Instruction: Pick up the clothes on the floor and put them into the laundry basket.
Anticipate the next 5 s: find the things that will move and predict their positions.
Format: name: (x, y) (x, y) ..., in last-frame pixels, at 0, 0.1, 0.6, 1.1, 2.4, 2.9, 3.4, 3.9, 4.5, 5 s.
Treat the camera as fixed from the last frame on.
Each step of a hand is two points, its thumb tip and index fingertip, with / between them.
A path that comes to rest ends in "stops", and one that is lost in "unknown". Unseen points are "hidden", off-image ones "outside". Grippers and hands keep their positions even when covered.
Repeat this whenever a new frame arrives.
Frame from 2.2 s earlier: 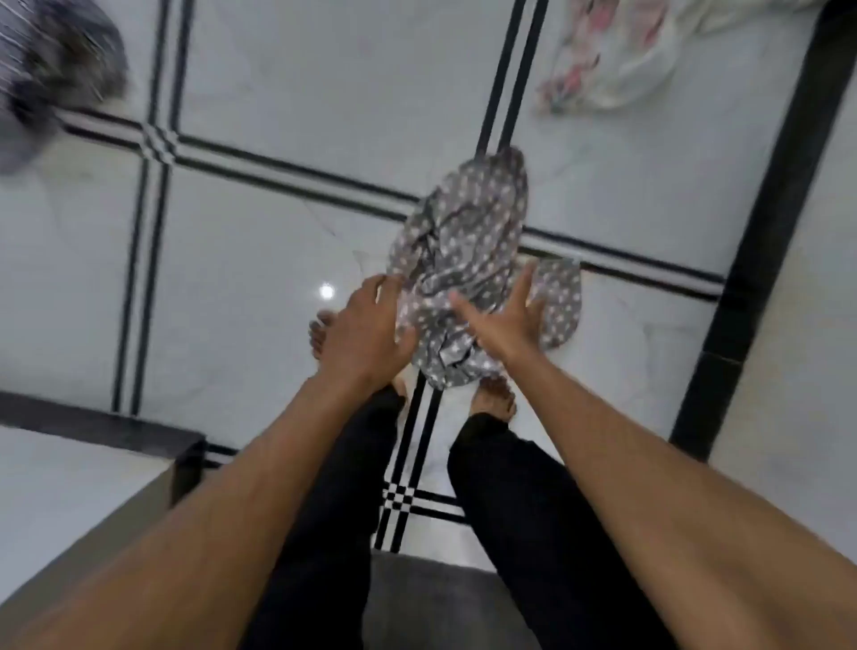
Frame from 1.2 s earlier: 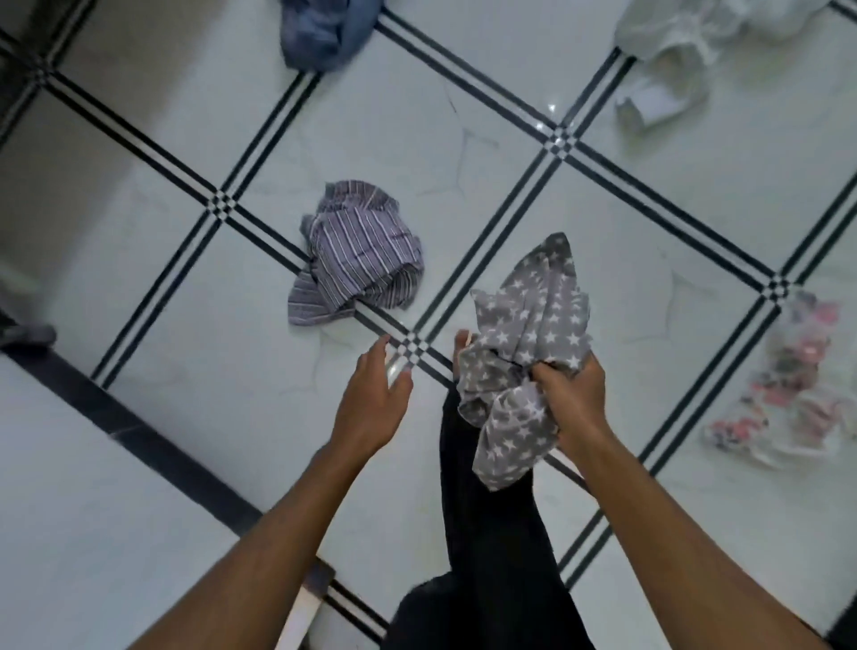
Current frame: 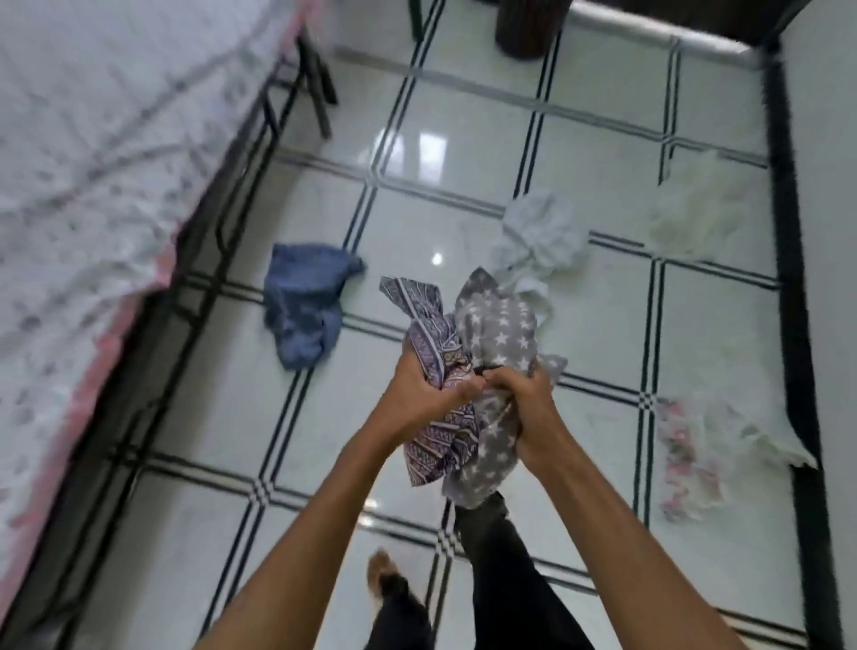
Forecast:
grey star-patterned cloth: (493, 375) (514, 326) (517, 49) outside outside (560, 2) (613, 54) (610, 91) outside (539, 17)
purple striped cloth: (431, 375) (444, 315) (443, 62) outside (496, 8) (521, 12) (580, 60) (579, 89) (598, 37) (569, 59)
round brown basket lid: hidden hidden outside outside outside outside (655, 39) (628, 91) (632, 104) (632, 104)
left hand: (489, 384)/(455, 336) (525, 334)/(482, 280) outside outside outside outside (621, 4)/(608, 4) (623, 40)/(611, 41) outside outside
right hand: (478, 375)/(483, 364) (500, 312)/(501, 313) outside outside outside outside (648, 41)/(648, 33) (636, 83)/(637, 92) outside (576, 7)/outside

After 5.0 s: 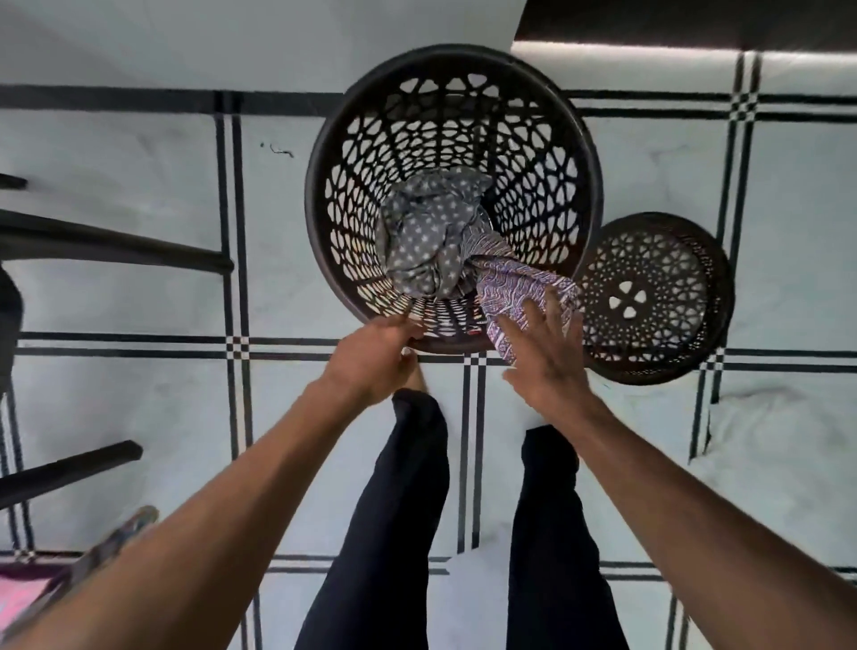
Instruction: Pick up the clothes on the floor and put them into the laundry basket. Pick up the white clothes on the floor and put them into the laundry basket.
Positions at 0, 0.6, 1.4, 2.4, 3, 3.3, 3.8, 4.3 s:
purple striped cloth: (522, 295) (454, 188) (454, 188) hidden hidden hidden hidden hidden
cream cloth: (779, 469) (779, 469) (779, 469) (771, 510) outside outside (589, 612) (551, 623)
white shirt: (478, 596) (478, 596) (478, 596) (478, 596) (478, 596) (478, 596) (478, 596) (492, 611)
left hand: (410, 356)/(418, 331) (437, 363)/(431, 345) (712, 506)/(719, 513) (788, 522)/(753, 488) outside outside (590, 629)/(607, 615) (530, 646)/(524, 619)
right hand: (515, 360)/(502, 308) (490, 293)/(479, 269) (763, 563)/(750, 556) (754, 521)/(752, 497) outside outside outside outside/(521, 647)

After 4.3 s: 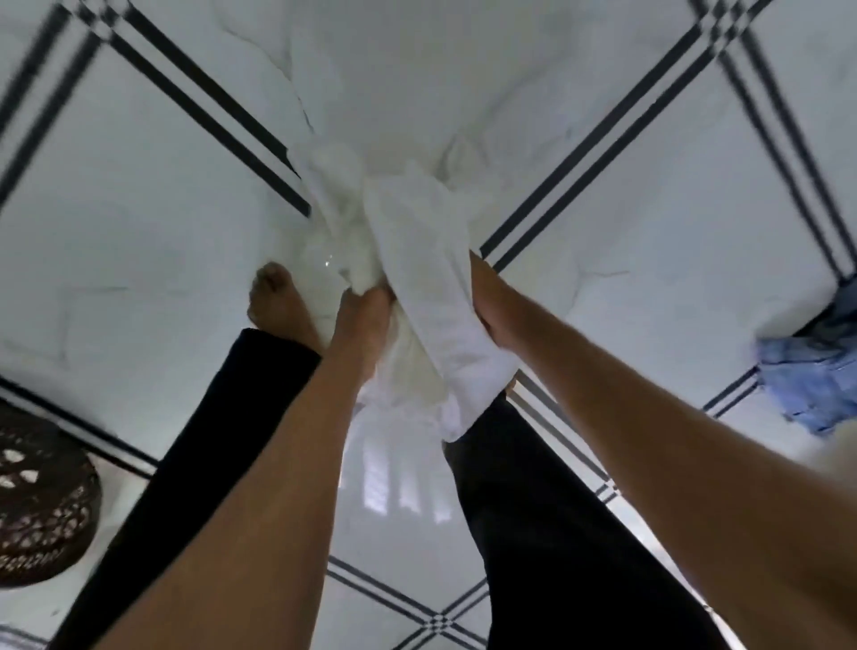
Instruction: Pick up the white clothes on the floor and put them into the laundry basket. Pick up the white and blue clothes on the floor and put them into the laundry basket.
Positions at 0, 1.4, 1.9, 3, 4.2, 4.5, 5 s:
cream cloth: (351, 255) hidden outside outside hidden hidden hidden
white shirt: (435, 295) hidden outside outside hidden hidden hidden

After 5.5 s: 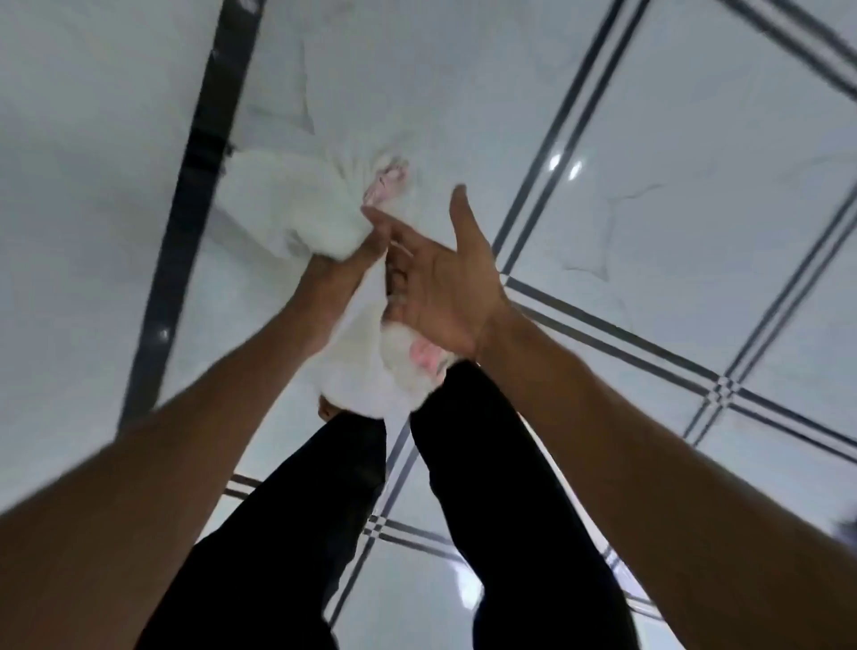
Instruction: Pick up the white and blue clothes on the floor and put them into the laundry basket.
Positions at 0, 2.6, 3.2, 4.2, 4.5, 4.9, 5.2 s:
white cloth with pink flowers: (355, 268) outside outside outside outside outside outside
left hand: (375, 275)/(378, 274) outside outside outside outside outside outside
right hand: (462, 191)/(379, 230) outside outside outside outside outside outside

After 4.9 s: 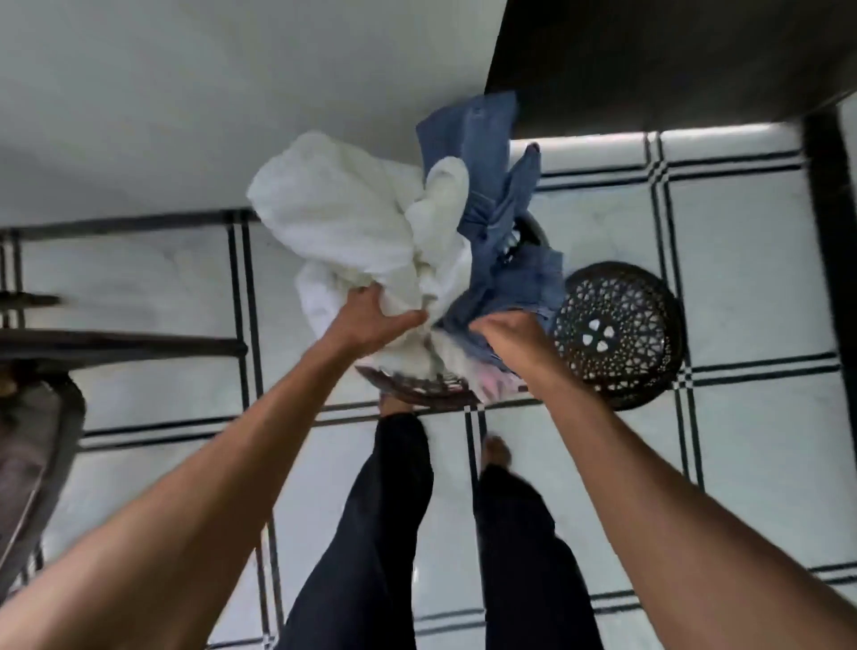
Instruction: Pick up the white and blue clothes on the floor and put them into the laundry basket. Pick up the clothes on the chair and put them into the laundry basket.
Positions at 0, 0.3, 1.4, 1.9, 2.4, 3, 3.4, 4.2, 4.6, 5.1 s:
white cloth with pink flowers: (375, 248) (388, 259) (405, 321) (421, 292) stops
blue garment: (495, 228) (479, 243) (453, 252) (459, 359) stops
left hand: (430, 310)/(402, 287) (374, 361)/(355, 322) (429, 350)/(428, 335) (354, 394)/(322, 373) (358, 361)/(334, 356) outside outside outside outside outside
right hand: (480, 327)/(485, 340) (522, 359)/(543, 324) (456, 259)/(456, 232) (456, 387)/(444, 384) (464, 392)/(458, 387) outside outside outside outside outside

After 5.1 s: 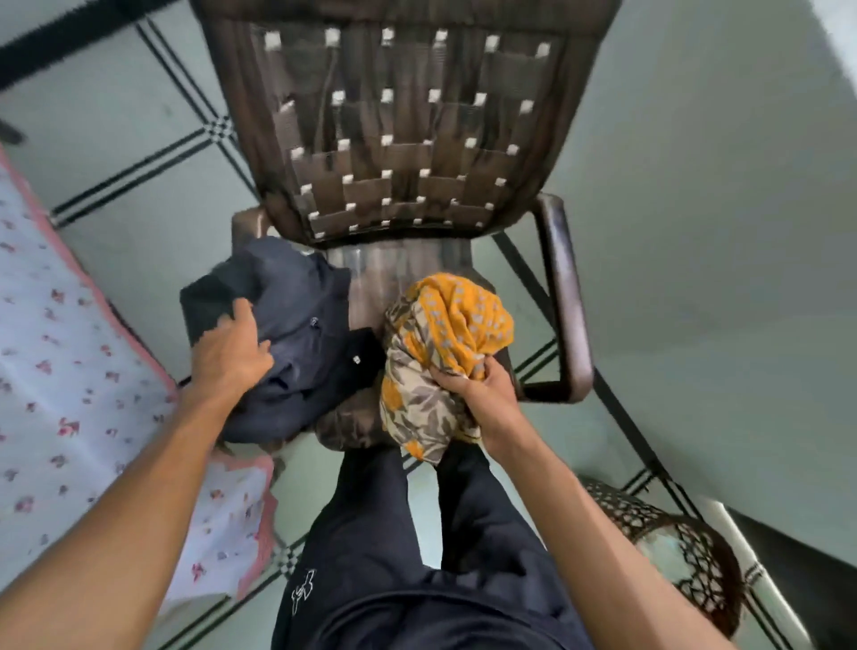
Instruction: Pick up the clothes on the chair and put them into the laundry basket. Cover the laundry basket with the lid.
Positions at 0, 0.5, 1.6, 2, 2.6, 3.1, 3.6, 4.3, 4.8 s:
yellow patterned cloth: (442, 359) (689, 558) (743, 639) (684, 587) (669, 579) (653, 571) (655, 572) (650, 565) (650, 565)
dark navy garment: (281, 335) (552, 487) (679, 579) (615, 527) (613, 533) (623, 536) (623, 550) stops
left hand: (266, 342)/(241, 315) (603, 524)/(601, 487) (704, 629)/(682, 575) (634, 553)/(620, 524) (629, 544)/(611, 535) (628, 563)/(613, 544) (650, 569)/(656, 575) outside outside
right hand: (426, 373)/(444, 349) (650, 554)/(674, 527) (703, 640)/(694, 628) (637, 584)/(673, 568) (644, 570)/(658, 553) (636, 575)/(646, 557) (639, 594)/(645, 572) outside outside

